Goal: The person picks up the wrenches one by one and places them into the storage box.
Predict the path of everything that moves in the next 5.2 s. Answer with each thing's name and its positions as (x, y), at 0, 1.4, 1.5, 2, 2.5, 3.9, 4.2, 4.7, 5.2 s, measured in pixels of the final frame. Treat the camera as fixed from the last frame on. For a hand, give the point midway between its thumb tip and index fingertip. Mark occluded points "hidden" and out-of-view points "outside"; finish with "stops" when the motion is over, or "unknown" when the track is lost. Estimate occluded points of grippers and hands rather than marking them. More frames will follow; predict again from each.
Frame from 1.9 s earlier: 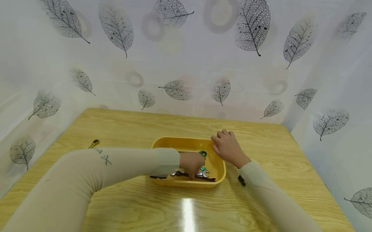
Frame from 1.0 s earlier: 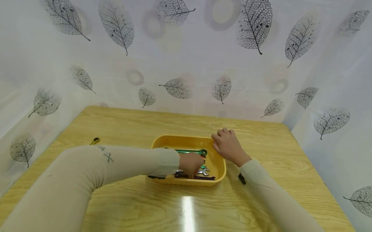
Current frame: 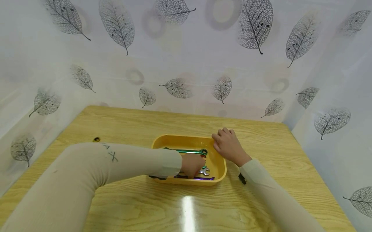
left hand: (194, 176) (192, 172) (193, 171) (196, 164) (192, 146) (131, 113) (115, 114) (96, 118) (89, 130)

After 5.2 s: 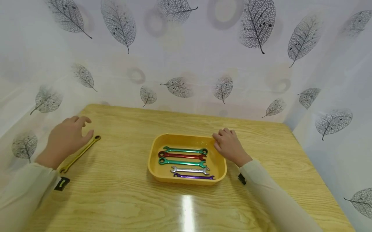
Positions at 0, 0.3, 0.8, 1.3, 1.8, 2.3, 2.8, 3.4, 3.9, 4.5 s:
left hand: (90, 128) (89, 132) (90, 137) (91, 140) (89, 142) (87, 144) (86, 145) (86, 149) stops

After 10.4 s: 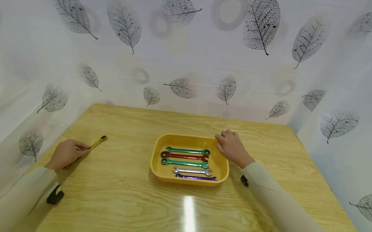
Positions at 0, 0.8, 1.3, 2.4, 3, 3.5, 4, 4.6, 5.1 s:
gold ratchet wrench: (86, 151) (86, 152) (86, 152) (89, 153) (89, 153) (91, 150) (92, 147) (107, 134) (127, 132)
left hand: (89, 151) (88, 152) (88, 152) (91, 154) (91, 154) (92, 151) (93, 147) (106, 138) (125, 135)

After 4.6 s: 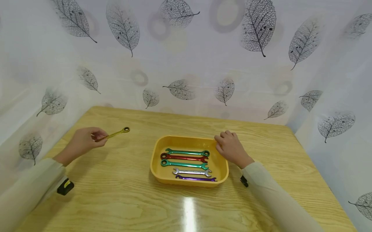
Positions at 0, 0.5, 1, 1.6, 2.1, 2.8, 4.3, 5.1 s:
gold ratchet wrench: (107, 137) (126, 134) (155, 136) (178, 145) (185, 151) (190, 155) (192, 157) (191, 159)
left hand: (106, 140) (125, 137) (152, 139) (175, 148) (185, 151) (192, 157) (198, 157) (194, 160)

